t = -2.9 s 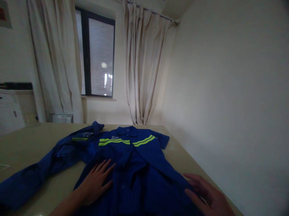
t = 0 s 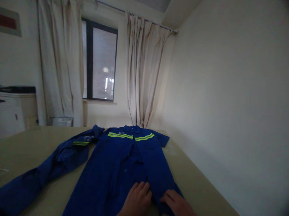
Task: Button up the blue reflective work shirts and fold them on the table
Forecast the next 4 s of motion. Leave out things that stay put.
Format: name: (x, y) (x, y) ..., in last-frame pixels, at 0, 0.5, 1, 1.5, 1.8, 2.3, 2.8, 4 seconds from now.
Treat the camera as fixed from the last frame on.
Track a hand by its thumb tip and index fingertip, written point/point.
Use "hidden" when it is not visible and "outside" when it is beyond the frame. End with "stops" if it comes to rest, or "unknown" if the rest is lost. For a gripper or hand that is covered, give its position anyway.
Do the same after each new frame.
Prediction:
blue short-sleeved work shirt with reflective stripes: (129, 162) (131, 165) (130, 166) (132, 165) (133, 158) (134, 158) (132, 160) (132, 161)
left hand: (150, 199)/(150, 195) (163, 202)/(167, 201) (116, 210)/(127, 194) (127, 215)/(133, 196) (135, 190)/(137, 172) (135, 196)/(139, 195) (131, 179)/(130, 175) (130, 190)/(135, 192)
right hand: (162, 214)/(160, 205) (182, 154)/(179, 155) outside/(135, 183) (145, 213)/(141, 201) (139, 188)/(136, 174) (147, 166)/(146, 166) (139, 177)/(138, 172) (135, 184)/(133, 185)

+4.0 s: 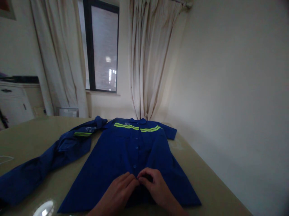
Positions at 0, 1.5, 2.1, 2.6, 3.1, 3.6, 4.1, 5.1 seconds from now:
left hand: (134, 185)/(139, 187) (133, 185)/(137, 187) (134, 179)/(136, 183) (134, 179)/(133, 184) (135, 182)/(136, 181) (137, 187)/(135, 193) (139, 209)/(142, 198) (136, 175)/(137, 175)
right hand: (139, 179)/(137, 180) (138, 186)/(134, 183) (137, 182)/(137, 182) (135, 185)/(136, 185) (138, 182)/(138, 179) (141, 172)/(142, 184) (140, 175)/(141, 175) (145, 173)/(147, 162)

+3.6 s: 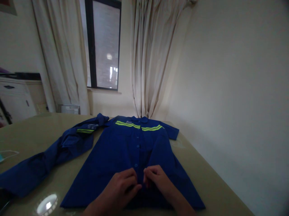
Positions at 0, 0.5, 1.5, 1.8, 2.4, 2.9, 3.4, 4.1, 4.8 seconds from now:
blue short-sleeved work shirt with reflective stripes: (137, 154) (138, 155) (139, 157) (140, 157) (140, 158) (140, 158) (140, 159) stops
left hand: (139, 182)/(137, 188) (140, 203)/(143, 193) (138, 171)/(139, 171) (141, 168)/(144, 168) (141, 168)/(140, 169) (141, 166)/(142, 170) (138, 171)/(141, 172) (137, 169)/(142, 172) (141, 166)/(141, 168)
right hand: (143, 169)/(144, 180) (141, 172)/(142, 171) (146, 169)/(149, 159) (142, 167)/(145, 162) (148, 170)/(147, 167) (142, 174)/(141, 170) (147, 169)/(143, 169) (146, 166)/(143, 171) (145, 168)/(142, 169)

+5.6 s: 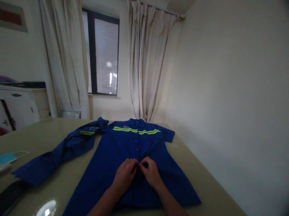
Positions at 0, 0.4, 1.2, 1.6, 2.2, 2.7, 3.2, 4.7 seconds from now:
blue short-sleeved work shirt with reflective stripes: (137, 159) (137, 159) (136, 166) stops
left hand: (134, 167)/(138, 166) (133, 164)/(136, 167) (137, 161)/(136, 165) (137, 159)/(139, 157) (140, 158)/(142, 160) (140, 153)/(142, 154) (135, 152)/(139, 153) (134, 156)/(138, 158)
right hand: (140, 164)/(140, 166) (143, 166)/(139, 164) (149, 157)/(144, 153) (144, 156)/(148, 158) (147, 152)/(144, 151) (147, 154)/(143, 152) (139, 152)/(138, 154) (138, 153)/(135, 155)

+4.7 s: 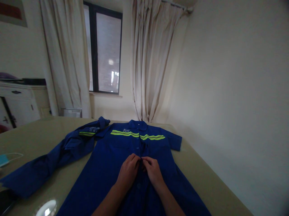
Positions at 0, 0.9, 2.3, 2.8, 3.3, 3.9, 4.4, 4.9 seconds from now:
blue short-sleeved work shirt with reflective stripes: (140, 170) (140, 172) (140, 183) stops
right hand: (142, 157)/(139, 160) (142, 161)/(141, 162) (143, 158)/(141, 155) (144, 159)/(143, 153) (143, 160)/(143, 155) (142, 162)/(138, 159) stops

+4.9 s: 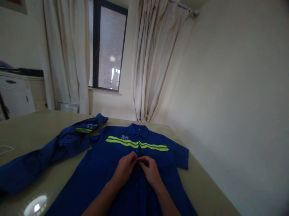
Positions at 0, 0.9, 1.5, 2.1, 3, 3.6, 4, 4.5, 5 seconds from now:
blue short-sleeved work shirt with reflective stripes: (138, 185) (137, 186) (135, 197) (136, 192) (136, 195) stops
left hand: (135, 161)/(137, 162) (135, 164)/(138, 167) (132, 178)/(137, 167) (133, 157)/(135, 158) (133, 155)/(136, 157) (133, 156)/(135, 156) (136, 155)/(136, 153) (135, 157)/(137, 158) (132, 157)/(133, 159)
right hand: (140, 162)/(137, 161) (141, 161)/(139, 161) (141, 158)/(140, 157) (137, 156)/(136, 155) (139, 154)/(135, 155) (138, 158)/(136, 155) stops

